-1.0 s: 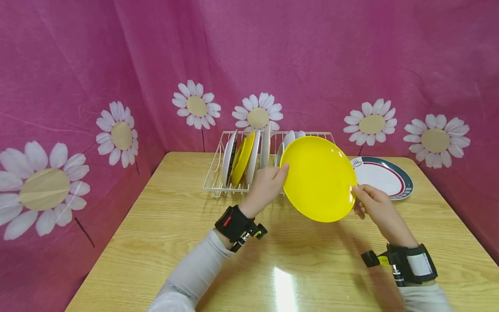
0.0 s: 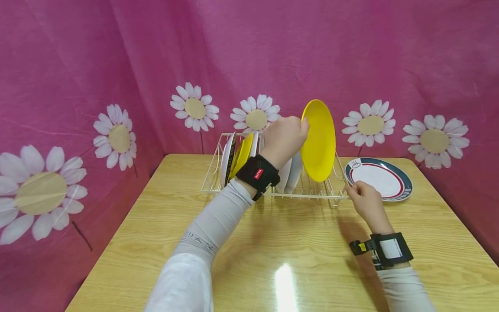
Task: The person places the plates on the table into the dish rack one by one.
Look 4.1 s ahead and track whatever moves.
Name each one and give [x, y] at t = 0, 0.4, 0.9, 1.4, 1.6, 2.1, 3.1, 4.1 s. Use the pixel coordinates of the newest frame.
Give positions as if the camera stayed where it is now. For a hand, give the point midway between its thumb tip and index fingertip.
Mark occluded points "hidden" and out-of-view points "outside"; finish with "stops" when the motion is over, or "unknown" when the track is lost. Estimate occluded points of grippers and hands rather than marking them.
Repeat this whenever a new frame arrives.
yellow plate: [318, 140] [319, 144] [315, 156] [313, 163] [312, 166] [308, 163] stops
left hand: [302, 130] [315, 128] [328, 131] [327, 140] [325, 142] [318, 148] [315, 152] [314, 161]

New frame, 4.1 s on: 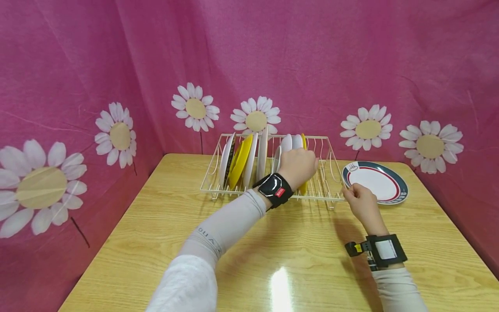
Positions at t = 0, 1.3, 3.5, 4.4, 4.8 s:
white plate with teal and red rim: [375, 183] [375, 182] hidden [387, 164] [373, 154]
left hand: [312, 162] [284, 202] [274, 215] [275, 207] [279, 192]
right hand: [346, 191] [376, 197] unknown

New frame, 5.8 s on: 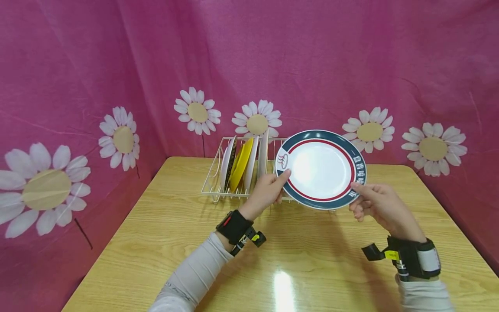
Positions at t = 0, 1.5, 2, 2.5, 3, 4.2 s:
white plate with teal and red rim: [320, 169] [322, 144] [320, 149] [320, 165] stops
left hand: [290, 181] [307, 131] [320, 133] [327, 142] [325, 145] [322, 156]

